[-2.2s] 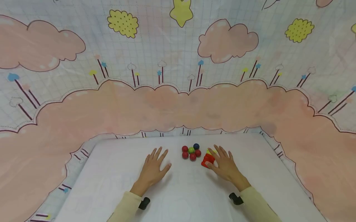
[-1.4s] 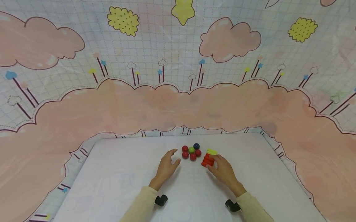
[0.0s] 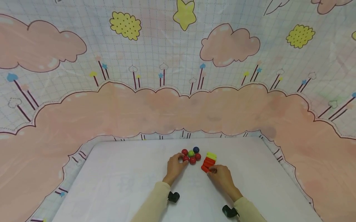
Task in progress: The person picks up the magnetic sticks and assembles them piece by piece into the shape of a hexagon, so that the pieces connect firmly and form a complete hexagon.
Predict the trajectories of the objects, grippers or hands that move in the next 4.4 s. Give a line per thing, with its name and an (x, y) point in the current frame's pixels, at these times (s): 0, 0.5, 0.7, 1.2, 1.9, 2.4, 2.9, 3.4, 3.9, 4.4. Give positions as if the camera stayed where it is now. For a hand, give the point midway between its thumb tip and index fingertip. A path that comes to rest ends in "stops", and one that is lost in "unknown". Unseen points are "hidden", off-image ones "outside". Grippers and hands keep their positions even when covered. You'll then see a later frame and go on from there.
red magnetic ball: (185, 159) (185, 160) (184, 160) (182, 160) (180, 167) (178, 173) (174, 178) (167, 183) (165, 182) (164, 183)
red magnetic stick: (206, 169) (205, 170) (207, 168) (205, 167) (198, 167) (191, 171) (183, 176) (177, 179) (176, 178) (174, 178)
left hand: (182, 158) (182, 159) (181, 159) (179, 160) (177, 168) (175, 173) (177, 177) (174, 179) (173, 179) (171, 178)
right hand: (205, 172) (205, 172) (206, 171) (204, 168) (197, 167) (190, 170) (184, 175) (188, 168) (196, 158) (196, 155)

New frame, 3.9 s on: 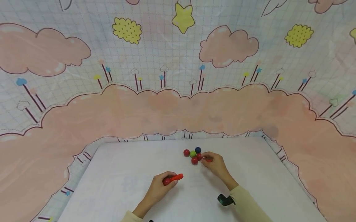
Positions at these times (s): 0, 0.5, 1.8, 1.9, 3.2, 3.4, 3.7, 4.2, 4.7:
red magnetic stick: (177, 178) (175, 177) (173, 177) (174, 176) (179, 174) (181, 175) (178, 178) (175, 181) (171, 182)
red magnetic ball: (199, 157) (199, 157) (202, 155) (202, 155) (193, 168) (191, 170) (188, 173) (183, 177) (180, 177)
right hand: (197, 158) (197, 155) (198, 155) (198, 155) (190, 168) (188, 170) (185, 173) (185, 175) (195, 169)

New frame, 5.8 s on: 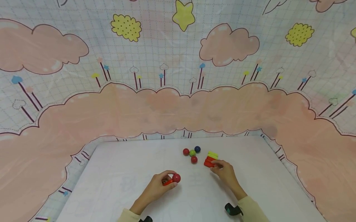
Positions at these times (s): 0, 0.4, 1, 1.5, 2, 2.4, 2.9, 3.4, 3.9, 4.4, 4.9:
red magnetic ball: (176, 178) (175, 178) (175, 179) (175, 179) (176, 179) (176, 179) (178, 180) (180, 180) (176, 180) (169, 183) (168, 182)
red magnetic stick: (209, 165) (209, 165) (209, 166) (209, 166) (205, 167) (201, 169) (196, 173) (192, 176) (187, 178) (179, 181) (179, 181)
right hand: (208, 165) (208, 166) (208, 167) (208, 168) (205, 168) (201, 170) (195, 172) (191, 175) (185, 177) (179, 181) (186, 171)

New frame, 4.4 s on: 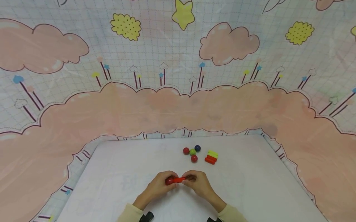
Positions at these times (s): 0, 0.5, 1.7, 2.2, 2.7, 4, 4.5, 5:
red magnetic ball: (194, 158) (194, 158) (194, 159) (194, 159) (196, 158) (188, 173) (183, 176) (180, 177)
right hand: (179, 179) (186, 170) (190, 158) (190, 158) (191, 157) (183, 172) (179, 176) (185, 171)

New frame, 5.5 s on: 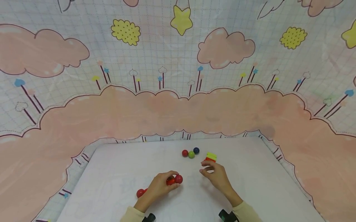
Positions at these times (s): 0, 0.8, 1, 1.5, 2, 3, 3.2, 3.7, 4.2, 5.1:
red magnetic stick: (209, 163) (209, 163) (209, 163) (209, 163) (208, 163) (208, 164) (208, 165) (202, 166) (196, 172) (189, 177)
right hand: (196, 167) (206, 163) (207, 163) (209, 164) (208, 165) (208, 167) (207, 167) (201, 168) (195, 172) (188, 177)

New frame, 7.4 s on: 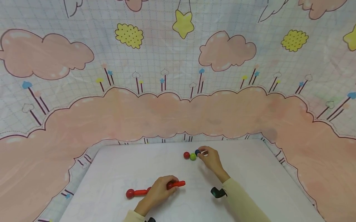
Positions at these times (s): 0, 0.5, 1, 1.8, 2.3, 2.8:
dark blue magnetic ball: (197, 152) (197, 153) (198, 152) (200, 152) (199, 155) (198, 161)
right hand: (195, 152) (194, 150) (194, 151) (196, 150) (196, 154) (193, 160)

